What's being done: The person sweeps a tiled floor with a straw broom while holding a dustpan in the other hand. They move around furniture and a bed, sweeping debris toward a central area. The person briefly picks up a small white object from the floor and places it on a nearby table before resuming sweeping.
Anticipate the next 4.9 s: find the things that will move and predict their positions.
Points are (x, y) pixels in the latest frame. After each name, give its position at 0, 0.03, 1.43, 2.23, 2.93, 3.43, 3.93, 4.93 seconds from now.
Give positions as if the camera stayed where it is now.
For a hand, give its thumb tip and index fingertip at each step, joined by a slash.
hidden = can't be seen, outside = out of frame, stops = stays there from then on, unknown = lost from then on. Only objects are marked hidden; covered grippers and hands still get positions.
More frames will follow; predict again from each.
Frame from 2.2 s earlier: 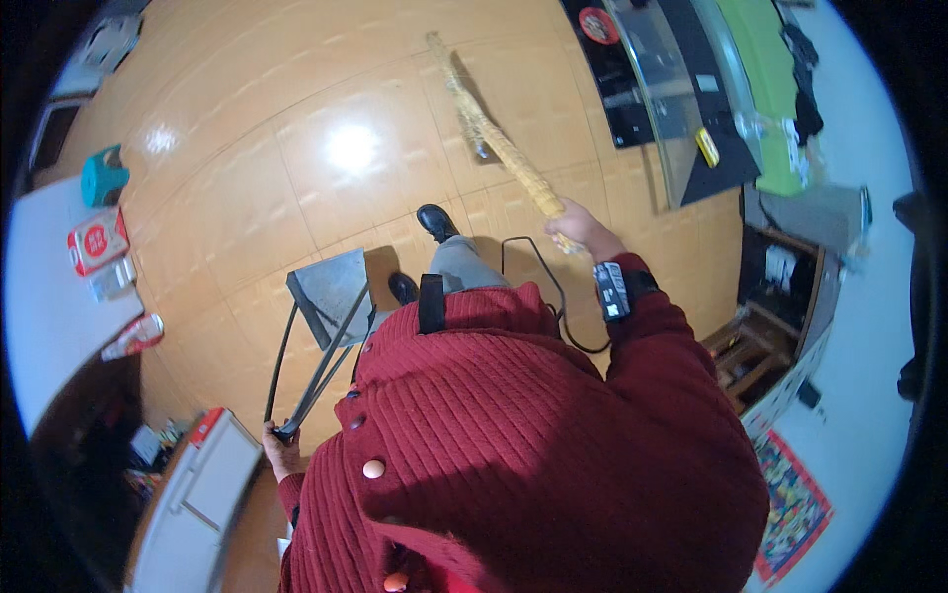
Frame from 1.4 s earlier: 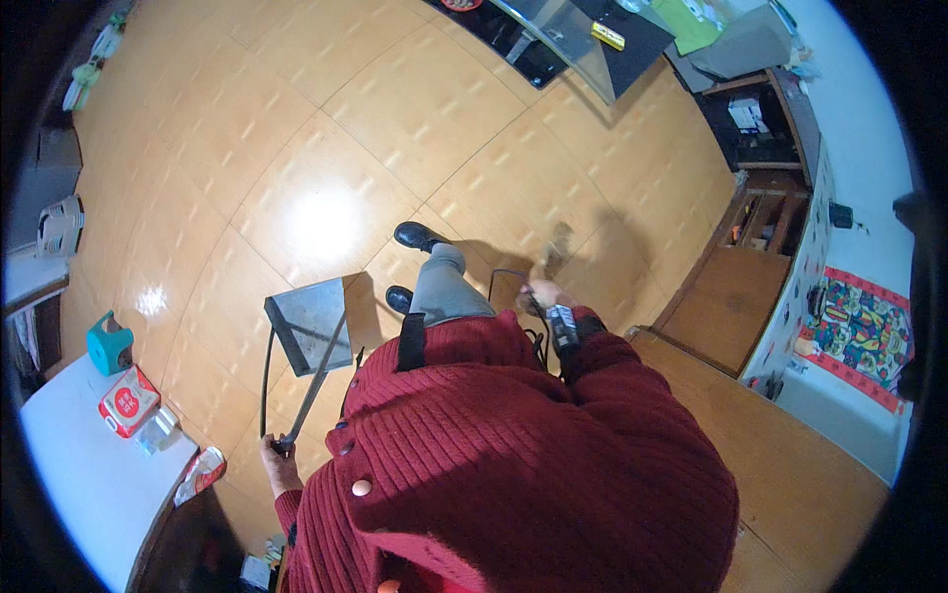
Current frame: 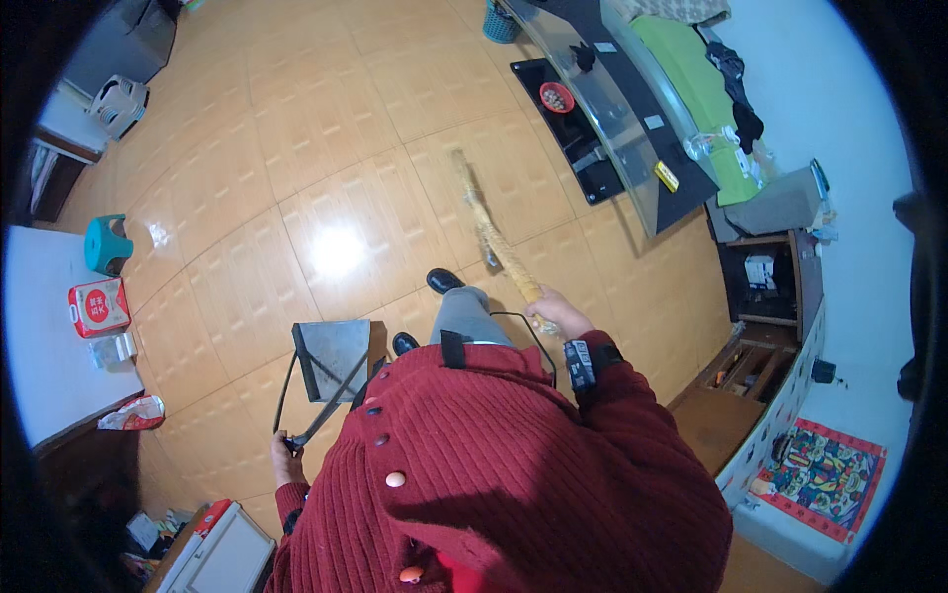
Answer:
straw broom: (493, 237) (499, 233) (469, 99) (358, 154) (339, 209) (343, 104) (368, 120) (264, 228)
long-handled metal dustpan: (330, 365) (331, 364) (345, 296) (371, 335) (378, 355) (362, 332) (346, 303) (333, 308)
left hand: (283, 432)/(285, 435) (284, 432)/(286, 436) (303, 421)/(307, 424) (376, 443)/(381, 444) (381, 447)/(388, 449) (376, 448)/(386, 449) (342, 421)/(351, 422) (354, 404)/(362, 407)
right hand: (524, 311)/(524, 298) (532, 307)/(531, 295) (524, 147)/(524, 135) (448, 151)/(438, 150) (394, 170)/(385, 169) (409, 90)/(402, 83) (431, 89)/(424, 85) (315, 169)/(308, 170)

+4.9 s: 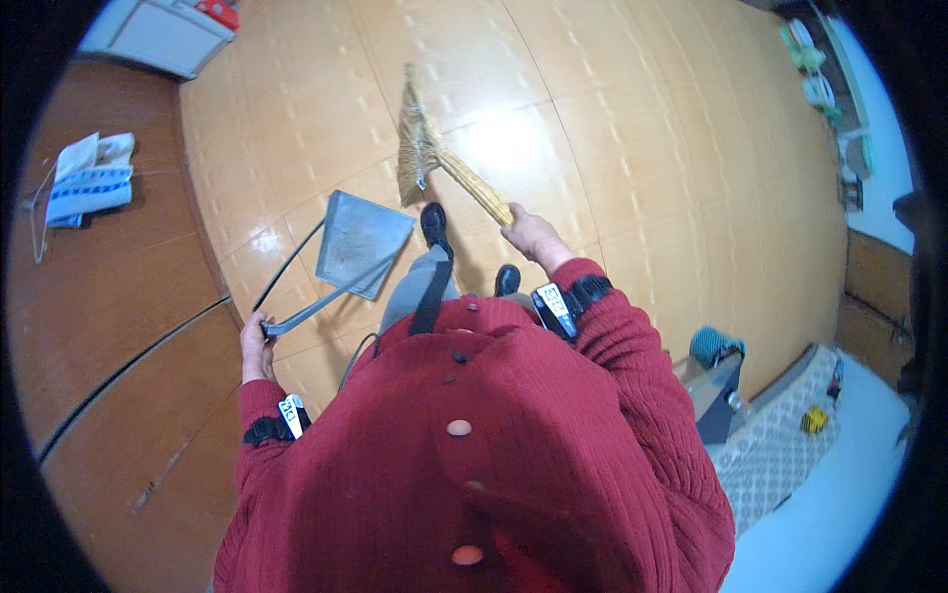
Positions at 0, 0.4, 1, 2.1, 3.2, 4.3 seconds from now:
straw broom: (443, 157) (606, 228) (576, 151) (601, 84) (659, 86) (703, 203)
long-handled metal dustpan: (358, 249) (358, 251) (352, 206) (382, 153) (452, 18) outside
left hand: (261, 310)/(263, 312) (270, 302)/(272, 305) (273, 281)/(273, 284) (259, 230)/(261, 236) outside outside
right hand: (515, 232)/(520, 209) (652, 314)/(659, 292) (609, 254)/(625, 238) (660, 150)/(663, 155) (679, 148)/(680, 161) (693, 196)/(693, 201)

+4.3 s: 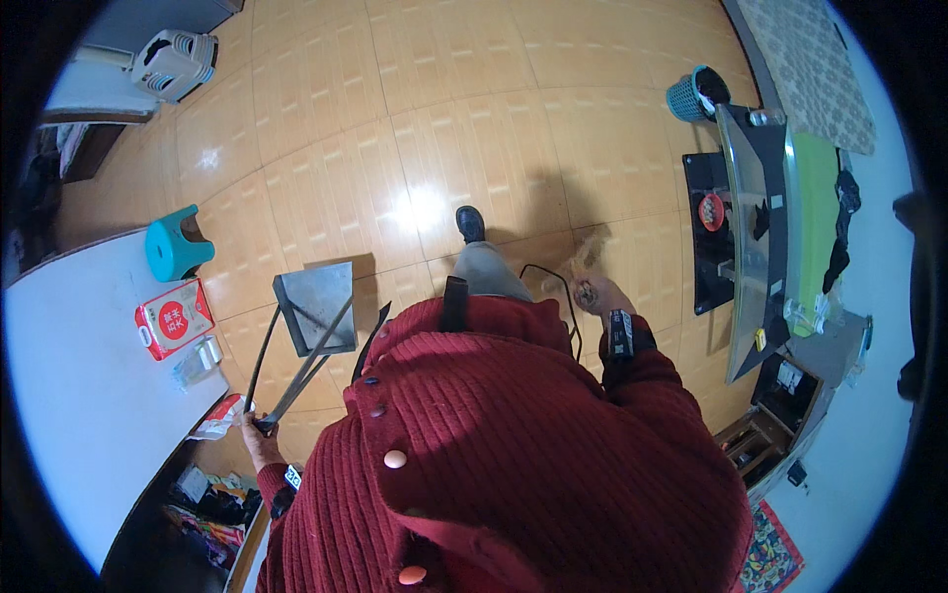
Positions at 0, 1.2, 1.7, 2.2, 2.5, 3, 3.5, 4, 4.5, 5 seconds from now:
straw broom: (585, 267) (619, 153) (632, 155) (616, 50) (638, 43) (571, 107) (616, 41) (604, 81) (508, 81) (494, 37)
long-handled metal dustpan: (315, 314) (352, 129) (368, 73) (411, 9) outside outside outside outside outside outside
left hand: (248, 412)/(251, 417) (260, 169)/(261, 177) (252, 83)/(249, 91) outside outside outside outside outside outside outside
right hand: (576, 281)/(582, 288) (613, 217)/(621, 218) (616, 182)/(618, 188) (606, 70)/(608, 73) (612, 73)/(623, 85) (526, 103)/(525, 106) (572, 37)/(569, 43) (518, 61)/(525, 83) (451, 57)/(448, 61) (430, 11)/(429, 22)

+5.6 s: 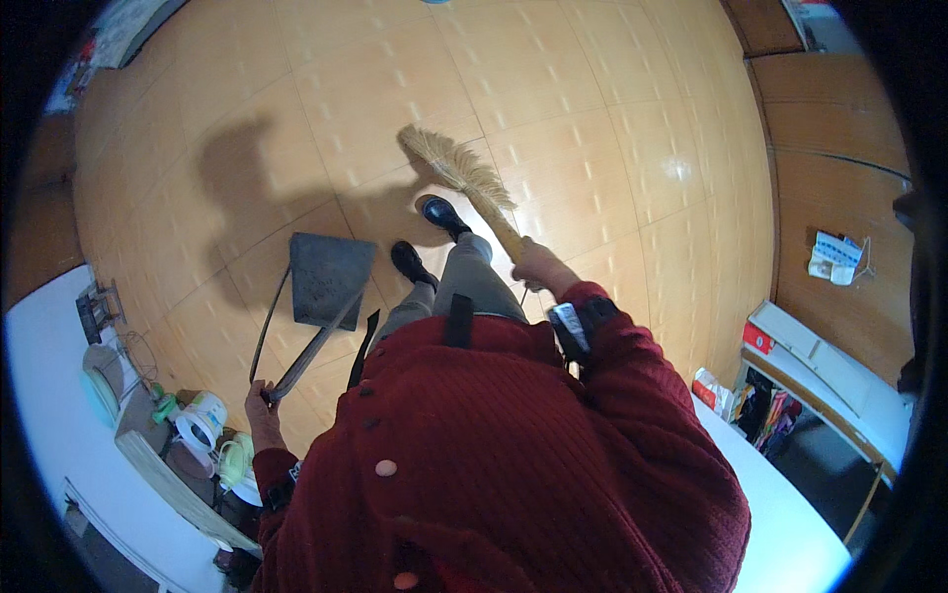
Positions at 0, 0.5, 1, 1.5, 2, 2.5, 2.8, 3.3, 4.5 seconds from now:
straw broom: (477, 193) (476, 180) (425, 159) (548, 81) (450, 22) (326, 79) (362, 58) (318, 132) (492, 44)
long-handled metal dustpan: (327, 286) (327, 306) (320, 311) (309, 281) (309, 260) (305, 264) (305, 279) (322, 305) (330, 301)
left hand: (258, 381)/(260, 383) (275, 395)/(276, 398) (276, 394)/(279, 395) (270, 387)/(273, 388) (270, 405)/(279, 415) (286, 408)/(292, 414) (299, 398)/(305, 399) (317, 404)/(321, 404) (315, 423)/(323, 426)
right hand: (520, 275)/(525, 252) (500, 245)/(510, 233) (518, 238)/(515, 212) (579, 142)/(583, 142) (479, 71)/(478, 68) (419, 69)/(404, 58) (446, 89)/(440, 68) (414, 145)/(405, 124) (513, 72)/(516, 74)

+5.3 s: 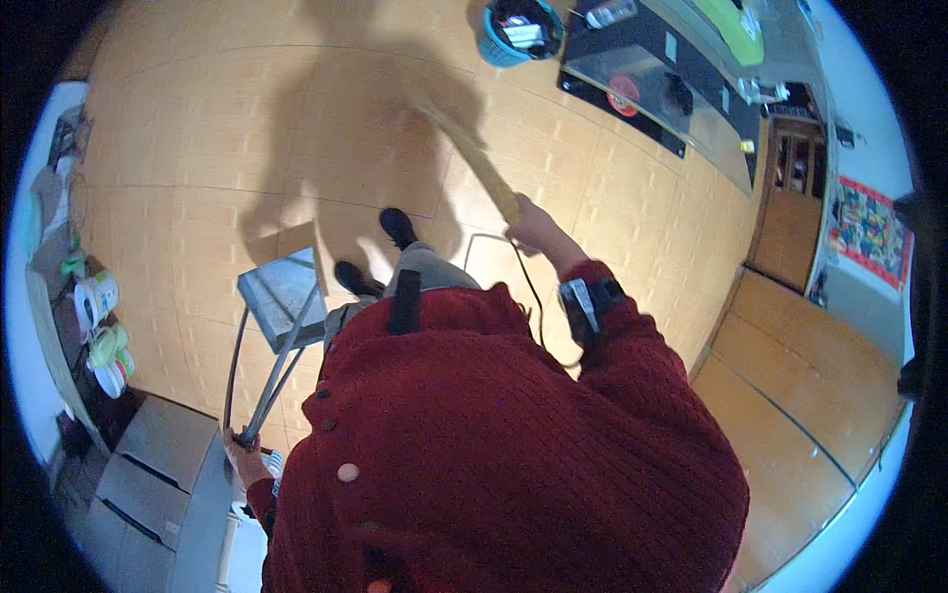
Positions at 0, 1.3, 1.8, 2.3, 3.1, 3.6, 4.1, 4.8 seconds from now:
straw broom: (467, 145) (351, 121) (312, 105) (214, 102) (150, 274) (153, 276) (134, 132) (94, 228)
long-handled metal dustpan: (283, 305) (270, 316) (264, 316) (252, 318) (244, 322) (251, 326) (213, 307) (174, 293)
left hand: (226, 427)/(232, 429) (254, 405)/(258, 408) (262, 429)/(268, 432) (276, 443)/(283, 447) (293, 421)/(301, 419) (300, 416)/(312, 413) (255, 413)/(261, 410) (197, 393)/(203, 389)
right hand: (508, 231)/(512, 204) (451, 160)/(423, 138) (384, 115)/(378, 106) (302, 80)/(285, 68) (166, 222)/(170, 223) (161, 207)/(158, 213) (161, 70)/(165, 66) (109, 163)/(111, 158)

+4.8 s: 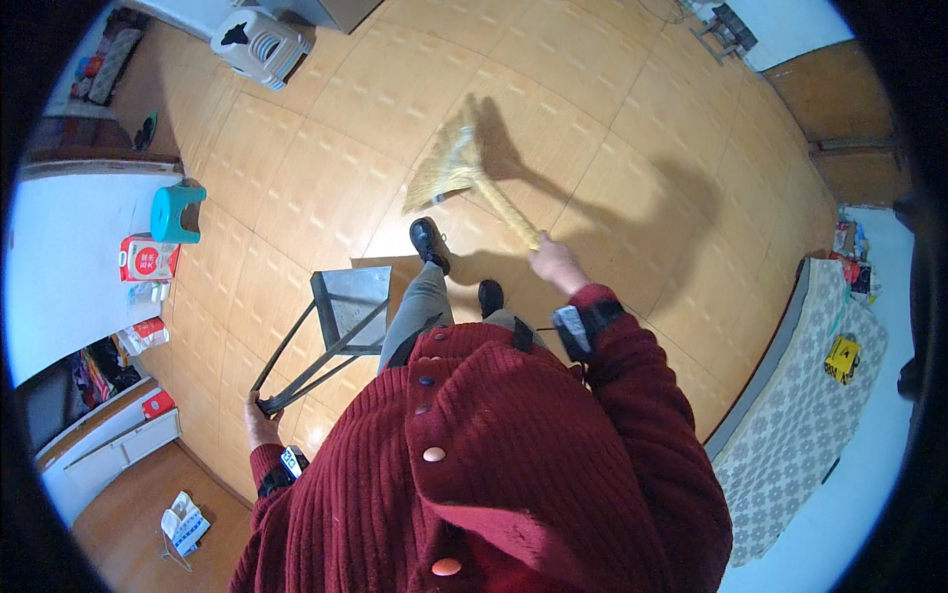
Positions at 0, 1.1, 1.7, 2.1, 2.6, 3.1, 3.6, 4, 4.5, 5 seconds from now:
straw broom: (471, 175) (402, 72) (575, 59) outside (345, 23) (493, 20) outside outside outside (489, 3)
long-handled metal dustpan: (350, 316) (297, 205) (316, 155) (317, 127) (299, 118) (286, 103) (293, 83) (303, 69) (320, 57) (324, 50)
left hand: (255, 390)/(260, 396) (221, 278)/(226, 283) (216, 220)/(220, 228) (220, 191)/(224, 198) (214, 170)/(217, 178) (224, 144)/(225, 152) (226, 130)/(228, 137) (228, 114)/(228, 120) (232, 88)/(232, 98) (238, 90)/(238, 97)
right hand: (536, 251)/(548, 237) (458, 117)/(474, 111) (604, 112)/(609, 118) (521, 34)/(529, 32) (389, 27)/(394, 23) (519, 46)/(529, 49) outside outside outside (513, 27)/(522, 35)

